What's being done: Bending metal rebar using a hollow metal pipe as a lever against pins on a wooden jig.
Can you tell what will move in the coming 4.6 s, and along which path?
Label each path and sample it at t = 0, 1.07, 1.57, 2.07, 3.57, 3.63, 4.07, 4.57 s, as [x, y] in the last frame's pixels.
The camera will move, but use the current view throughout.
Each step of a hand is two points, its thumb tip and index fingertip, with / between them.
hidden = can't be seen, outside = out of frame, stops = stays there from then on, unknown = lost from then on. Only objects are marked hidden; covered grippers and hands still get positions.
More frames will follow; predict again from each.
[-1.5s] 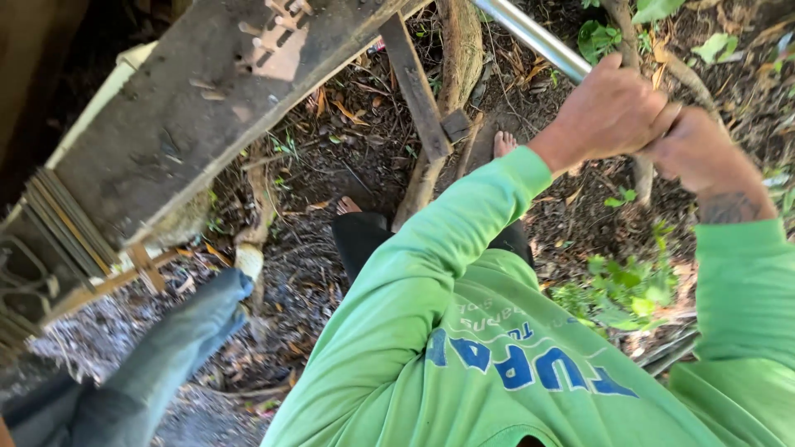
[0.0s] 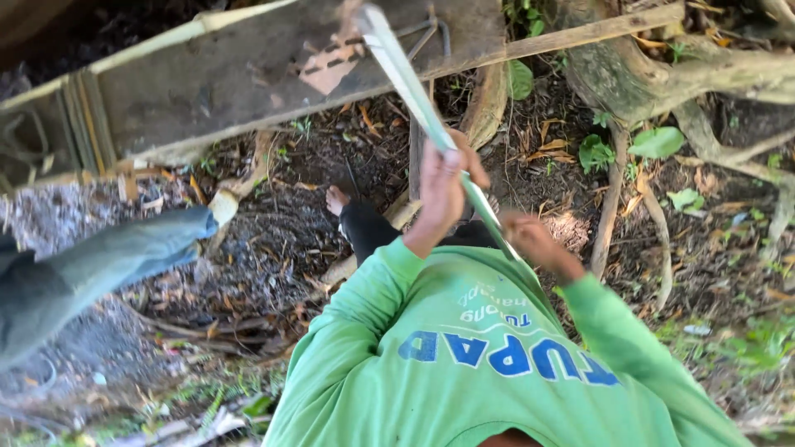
hollow silver metal pipe: [441, 139] [304, 239] [341, 224] [338, 223] [395, 159] [396, 159] [331, 180] [284, 191]
short bent rebar piece: [422, 40] [422, 40] [422, 40] hidden [406, 50] [401, 48] hidden hidden
left hand: [456, 155]/[463, 147] [325, 254]/[324, 251] [353, 248]/[350, 238] [354, 247]/[352, 242] [381, 173]/[385, 171] [380, 179]/[385, 177] [371, 176]/[373, 171] [302, 194]/[303, 190]

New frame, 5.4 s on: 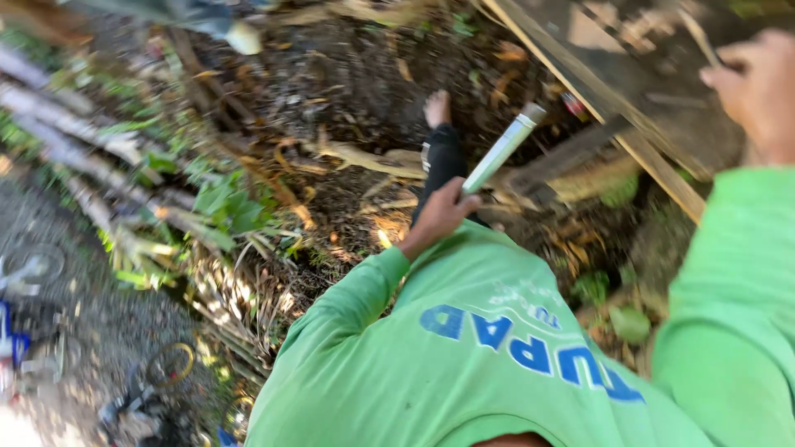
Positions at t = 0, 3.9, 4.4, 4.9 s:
hollow silver metal pipe: [482, 171] [546, 71] [550, 72] [549, 108]
short bent rebar piece: [702, 41] hidden [647, 54] [659, 44]
left hand: [478, 198]/[468, 199] [538, 93]/[530, 84] [544, 95]/[534, 89] [538, 130]/[528, 118]

